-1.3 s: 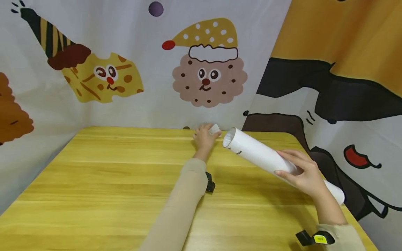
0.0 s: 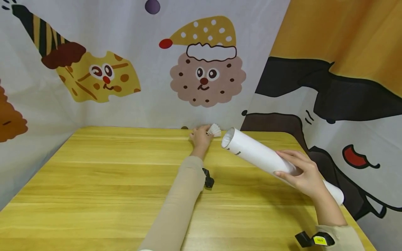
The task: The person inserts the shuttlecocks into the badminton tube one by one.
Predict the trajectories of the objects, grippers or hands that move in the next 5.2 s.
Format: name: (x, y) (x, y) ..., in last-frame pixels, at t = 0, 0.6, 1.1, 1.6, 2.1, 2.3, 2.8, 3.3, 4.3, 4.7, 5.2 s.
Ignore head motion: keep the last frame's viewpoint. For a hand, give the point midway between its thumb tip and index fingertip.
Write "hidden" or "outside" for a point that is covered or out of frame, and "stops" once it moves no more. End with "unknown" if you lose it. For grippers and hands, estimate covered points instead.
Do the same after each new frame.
white feather shuttlecock: (214, 130) (210, 132) (203, 132) (205, 130) (206, 131) (206, 136) (202, 134) (198, 133) (198, 133) (200, 136) (210, 139)
left hand: (213, 129) (207, 131) (203, 132) (210, 128) (209, 129) (207, 129) (202, 126) (197, 125) (197, 124) (199, 126) (209, 129)

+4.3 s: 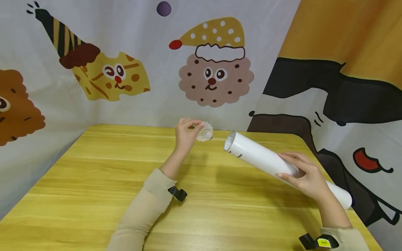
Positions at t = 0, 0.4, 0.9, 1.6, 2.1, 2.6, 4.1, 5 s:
white badminton tube: (287, 170) (287, 170) (286, 171) (286, 171) (284, 171) (283, 172) (285, 171) (289, 180)
white feather shuttlecock: (205, 132) (207, 135) (217, 138) (222, 142) (224, 143) hidden hidden hidden
left hand: (204, 123) (206, 125) (216, 128) (222, 136) (225, 141) (227, 146) (209, 137) (182, 138)
right hand: (282, 167) (281, 168) (281, 168) (280, 169) (278, 170) (276, 170) (277, 167) (269, 169)

